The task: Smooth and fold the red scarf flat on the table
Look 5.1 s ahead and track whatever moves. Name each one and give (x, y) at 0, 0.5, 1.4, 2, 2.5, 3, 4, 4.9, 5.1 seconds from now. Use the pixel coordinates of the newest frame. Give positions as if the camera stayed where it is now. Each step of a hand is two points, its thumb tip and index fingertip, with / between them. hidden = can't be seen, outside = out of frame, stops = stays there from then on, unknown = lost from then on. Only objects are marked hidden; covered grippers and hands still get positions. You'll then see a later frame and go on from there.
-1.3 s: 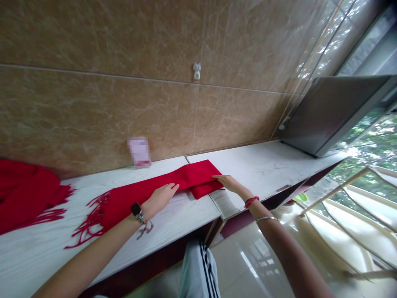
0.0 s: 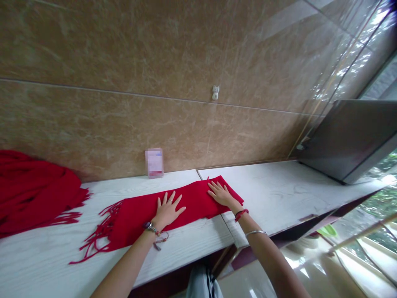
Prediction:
left hand: (184, 207)/(181, 196) (174, 204)/(173, 195) (174, 203)/(172, 194) (173, 202)/(171, 194) (173, 203)/(172, 194) (172, 203)/(171, 195) (161, 204)/(162, 198) (142, 212)/(143, 202) (138, 208)/(141, 200)
right hand: (210, 193)/(208, 183) (211, 192)/(205, 186) (211, 193)/(206, 185) (213, 193)/(210, 184) (213, 191)/(209, 188) (194, 199)/(190, 190) (193, 212)/(190, 202) (177, 217)/(174, 206) (178, 218)/(176, 206)

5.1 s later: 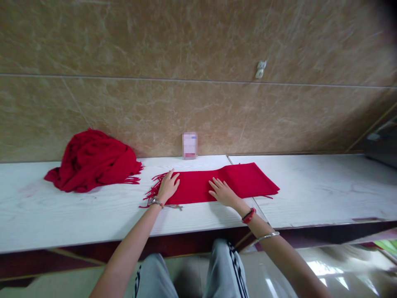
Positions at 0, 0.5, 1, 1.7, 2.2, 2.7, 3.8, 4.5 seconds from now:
left hand: (178, 180)/(179, 174) (164, 187)/(165, 184) (164, 184)/(166, 180) (163, 191)/(168, 189) (152, 183)/(161, 181) (149, 180)/(151, 178) (148, 177)/(155, 174) (158, 179)/(163, 175)
right hand: (211, 192)/(209, 183) (197, 194)/(195, 186) stops

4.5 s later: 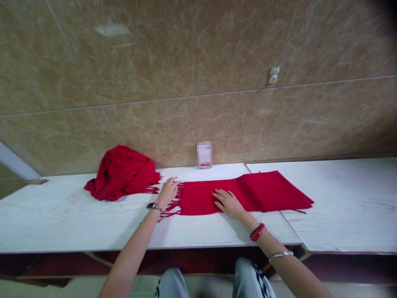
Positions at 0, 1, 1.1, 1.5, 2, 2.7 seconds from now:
left hand: (175, 188)/(180, 184) (173, 192)/(180, 192) (180, 198)/(187, 200) (173, 196)/(178, 198) (176, 198)/(179, 198) (174, 197)/(183, 197)

